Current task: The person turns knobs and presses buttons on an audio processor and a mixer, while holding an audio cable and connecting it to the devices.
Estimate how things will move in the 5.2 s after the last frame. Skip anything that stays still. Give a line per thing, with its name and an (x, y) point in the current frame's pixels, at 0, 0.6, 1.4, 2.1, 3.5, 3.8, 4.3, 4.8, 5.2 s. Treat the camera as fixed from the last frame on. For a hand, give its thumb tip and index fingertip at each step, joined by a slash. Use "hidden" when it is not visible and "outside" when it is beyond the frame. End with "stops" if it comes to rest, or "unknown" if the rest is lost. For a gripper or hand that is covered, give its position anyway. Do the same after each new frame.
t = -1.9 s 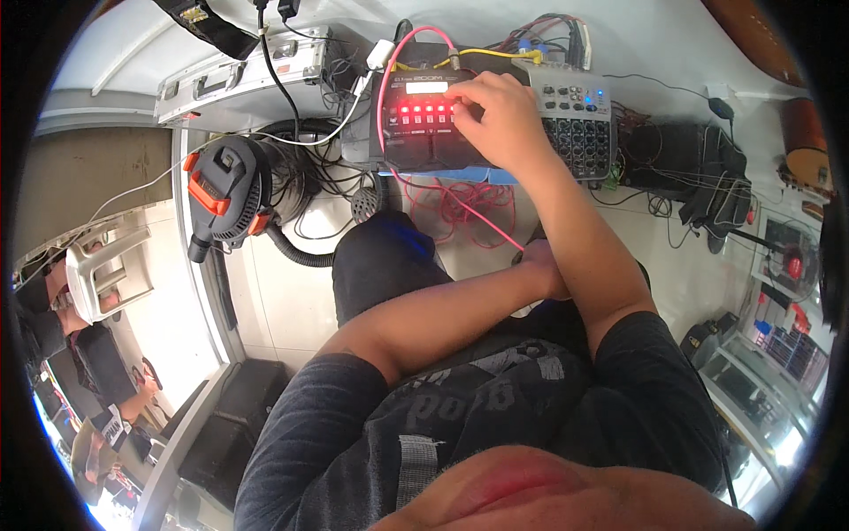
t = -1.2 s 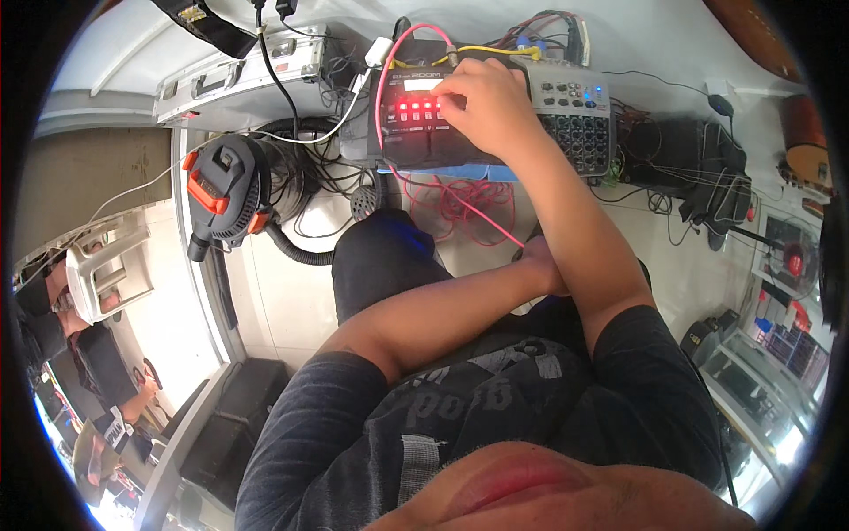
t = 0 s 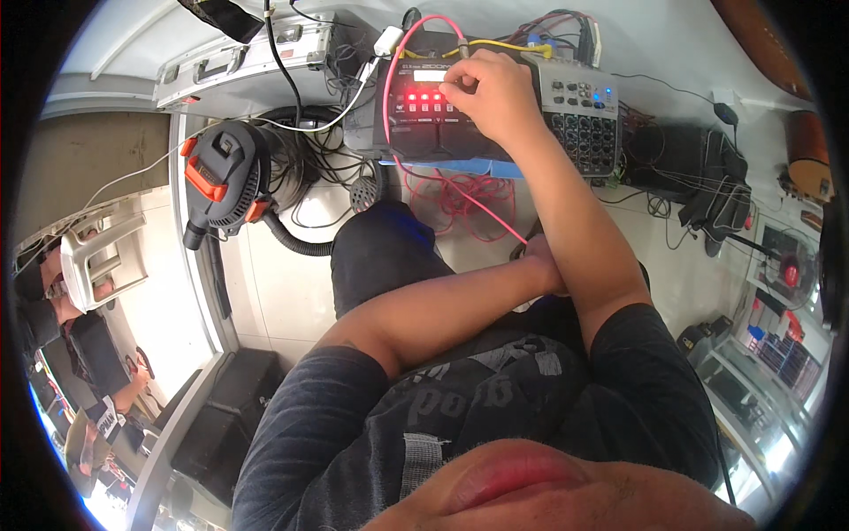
right hand: (446, 82)/(457, 76) (462, 99)/(456, 95) (451, 122)/(451, 82) (458, 92)/(456, 77) (478, 79)/(462, 59) (486, 77)/(469, 62) (482, 80)/(465, 73) stops

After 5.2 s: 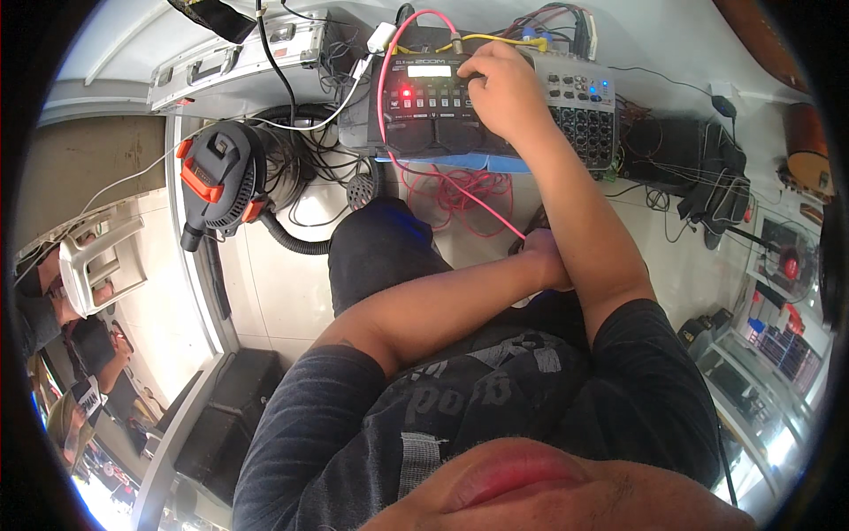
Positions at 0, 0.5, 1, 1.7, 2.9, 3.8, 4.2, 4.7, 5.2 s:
right hand: (477, 77)/(465, 68) (478, 78)/(465, 68) (472, 75)/(464, 67) (439, 86)/(440, 74) (460, 82)/(459, 69) (409, 88)/(407, 72) (408, 84)/(411, 73) (457, 95)/(457, 75) (452, 150)/(447, 91)

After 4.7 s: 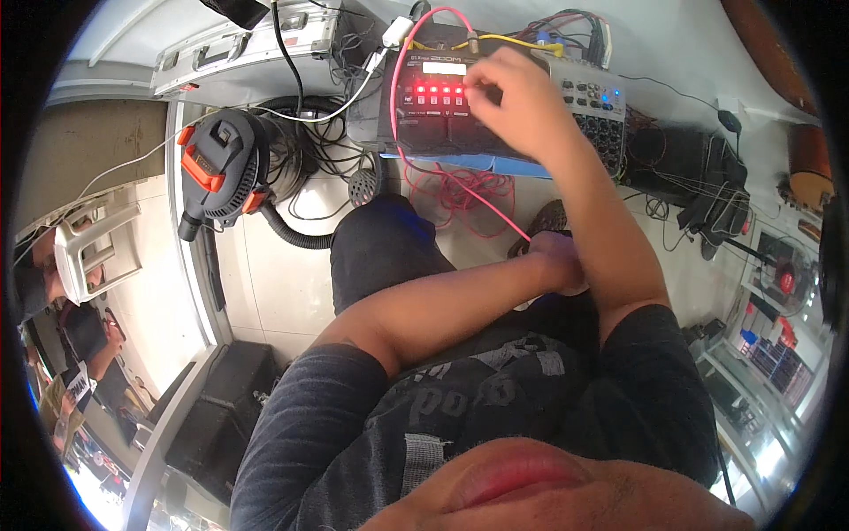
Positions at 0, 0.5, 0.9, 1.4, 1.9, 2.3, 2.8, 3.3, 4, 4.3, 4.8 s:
right hand: (468, 94)/(468, 74) (460, 150)/(457, 90) (462, 148)/(460, 87) (460, 155)/(460, 97) (457, 157)/(458, 101) (458, 158)/(457, 104) (457, 154)/(455, 86) (455, 154)/(457, 91) (456, 153)/(443, 93) (456, 154)/(449, 95) (457, 152)/(457, 93)

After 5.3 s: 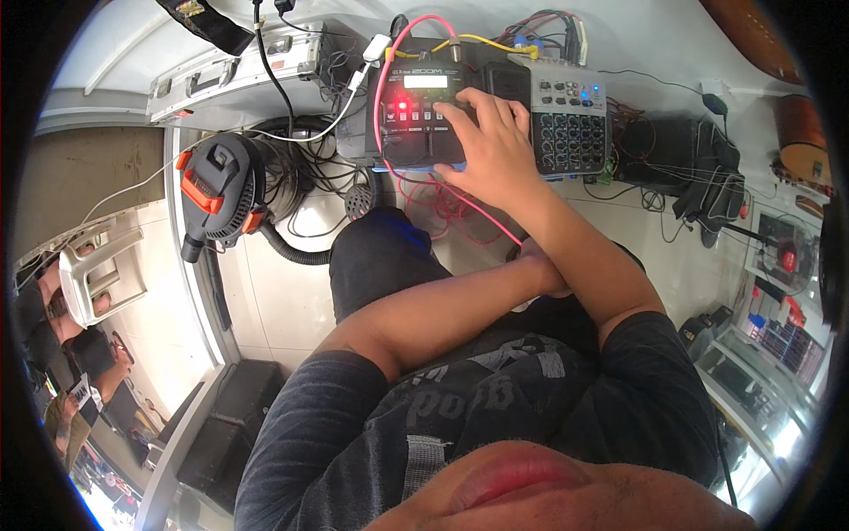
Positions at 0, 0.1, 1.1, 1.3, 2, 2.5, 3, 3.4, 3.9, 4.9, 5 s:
right hand: (446, 162)/(441, 105) (445, 163)/(440, 105) (443, 160)/(453, 87) (445, 162)/(448, 96) (445, 162)/(445, 103) stops

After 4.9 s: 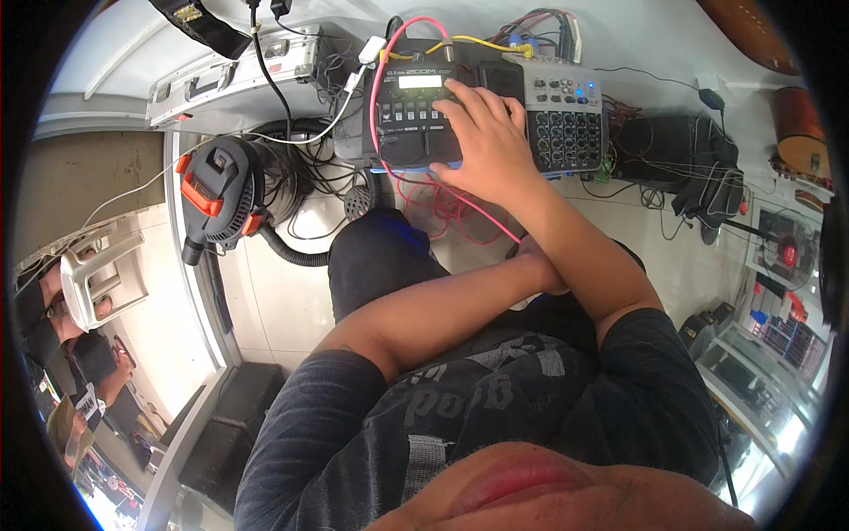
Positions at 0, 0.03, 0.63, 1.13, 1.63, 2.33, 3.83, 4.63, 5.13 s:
left hand: (577, 270)/(587, 249) (577, 270)/(587, 249) (581, 272)/(589, 250) (581, 272)/(588, 249) (581, 269)/(589, 249) (584, 269)/(590, 243) (536, 279)/(536, 273) (524, 282)/(525, 274) (532, 280)/(530, 271)

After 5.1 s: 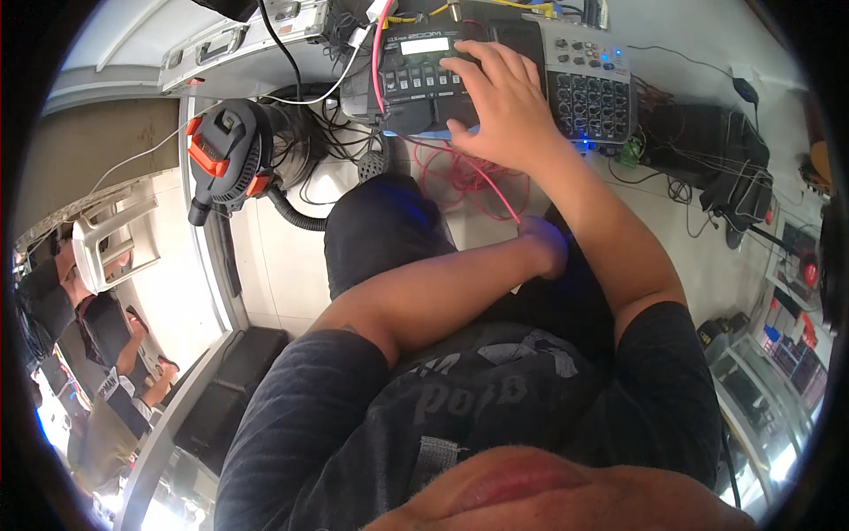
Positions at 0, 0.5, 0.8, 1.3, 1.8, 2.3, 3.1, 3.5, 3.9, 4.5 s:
right hand: (460, 115)/(447, 59) (454, 120)/(448, 64) (452, 120)/(450, 59) (453, 119)/(451, 57) (455, 119)/(444, 58) (456, 117)/(449, 58) (453, 125)/(434, 63) (453, 125)/(436, 63) (452, 121)/(436, 60) (421, 65)/(424, 39)

